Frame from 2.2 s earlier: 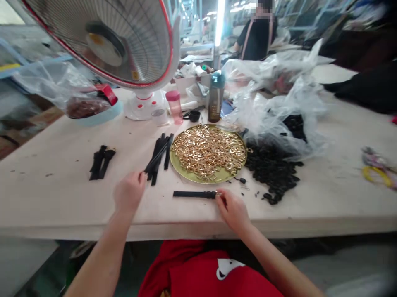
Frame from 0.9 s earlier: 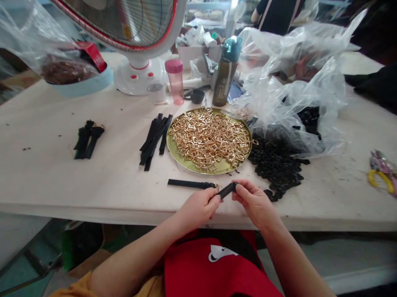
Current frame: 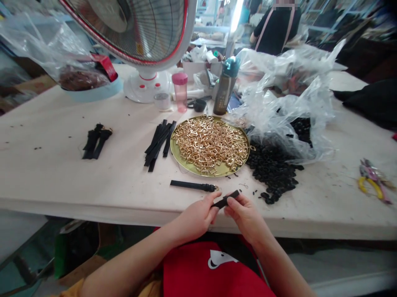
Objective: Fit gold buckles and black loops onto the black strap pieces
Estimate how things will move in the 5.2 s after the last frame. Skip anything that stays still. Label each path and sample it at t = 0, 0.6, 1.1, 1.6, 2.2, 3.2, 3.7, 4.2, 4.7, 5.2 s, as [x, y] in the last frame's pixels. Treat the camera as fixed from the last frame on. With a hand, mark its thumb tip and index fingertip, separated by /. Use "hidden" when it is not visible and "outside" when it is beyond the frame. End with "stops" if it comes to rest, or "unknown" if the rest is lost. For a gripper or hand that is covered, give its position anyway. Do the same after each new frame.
black strap piece: [223, 202] [191, 169] [194, 178] [210, 197] [222, 207] [231, 214] [222, 197] [224, 205] [222, 216] [222, 206]
gold buckle: hidden [205, 168] [211, 175] [221, 202] [224, 204] hidden hidden hidden hidden hidden
small black loop: hidden hidden hidden hidden hidden hidden hidden [269, 185] [242, 206] [230, 198]
left hand: [216, 209]/[221, 194] [191, 172]/[192, 178] [199, 184]/[200, 183] [213, 208]/[214, 205] [220, 214]/[225, 213] [232, 220]/[220, 225] [225, 201]/[223, 203] [229, 209]/[226, 212] [230, 217]/[225, 223] [224, 207]/[222, 214]
right hand: [226, 201]/[225, 201] [207, 169]/[207, 169] [212, 178]/[211, 173] [215, 213]/[215, 198] [228, 207]/[224, 199] [230, 215]/[232, 219] [280, 190]/[278, 190] [271, 186]/[271, 189] [242, 215]/[240, 203] [234, 202]/[234, 198]

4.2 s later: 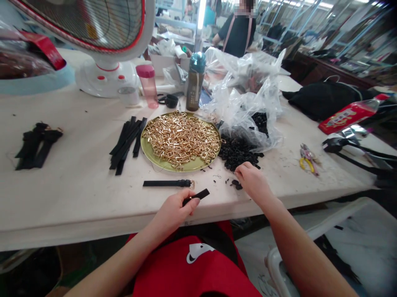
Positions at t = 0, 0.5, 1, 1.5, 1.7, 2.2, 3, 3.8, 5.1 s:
black strap piece: [195, 197] [189, 207] [190, 198] [188, 197] [187, 199] [188, 206] [193, 206] [198, 227] [193, 225]
small black loop: [235, 172] [207, 195] [198, 189] [196, 190] [194, 196] [195, 200] hidden hidden hidden
left hand: [198, 200]/[197, 204] [194, 207]/[192, 214] [192, 199]/[191, 206] [190, 202]/[189, 209] [188, 202]/[187, 211] [190, 210]/[192, 216] [196, 208]/[196, 215] [196, 228]/[192, 226] [188, 226]/[192, 225]
right hand: [237, 173]/[237, 176] [206, 203]/[205, 192] [200, 193]/[201, 188] [199, 190]/[194, 185] [198, 191]/[193, 187] [199, 197]/[200, 200] [200, 203]/[198, 204] [199, 223]/[194, 221] [195, 222]/[196, 223]

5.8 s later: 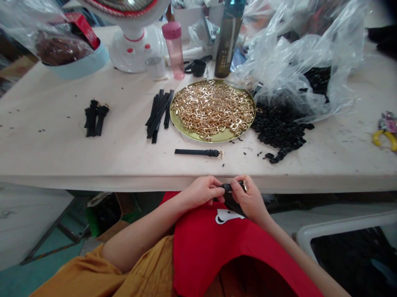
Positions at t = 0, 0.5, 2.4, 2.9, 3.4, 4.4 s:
black strap piece: [227, 189] [227, 190] hidden hidden [252, 195] [233, 185]
gold buckle: [243, 186] [244, 185] hidden hidden [266, 189] hidden

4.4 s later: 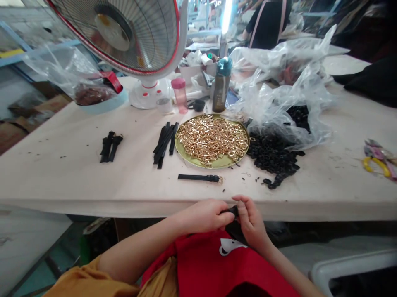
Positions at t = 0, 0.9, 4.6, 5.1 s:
black strap piece: [231, 212] [205, 167] hidden hidden
left hand: [231, 216]/[226, 226] [202, 164]/[202, 166] unknown
right hand: [239, 203]/[232, 200] [223, 156]/[221, 157] [223, 99]/[224, 100] [220, 87]/[222, 88]

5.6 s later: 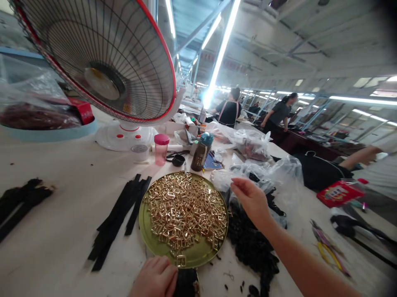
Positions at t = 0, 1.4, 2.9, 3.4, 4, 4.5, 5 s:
black strap piece: hidden [182, 289] hidden [169, 282] stops
right hand: [232, 186]/[233, 181] [200, 292]/[202, 266] outside outside/[227, 293] [233, 253]/[228, 240] [210, 174]/[210, 171] [217, 177]/[215, 174]

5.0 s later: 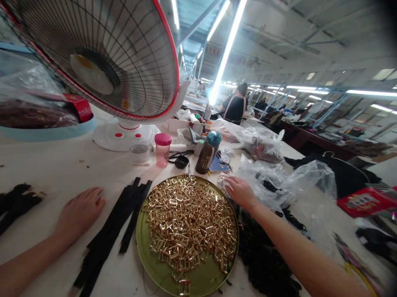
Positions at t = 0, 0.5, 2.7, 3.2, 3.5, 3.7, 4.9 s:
black smartphone: hidden [243, 209] [246, 198] [278, 293] hidden hidden hidden
left hand: [101, 198]/[100, 190] [104, 200]/[102, 192] [85, 208]/[88, 198] outside unknown
right hand: [227, 186]/[225, 181] [245, 206]/[246, 204] [253, 191]/[253, 195] [288, 278]/[279, 275] unknown

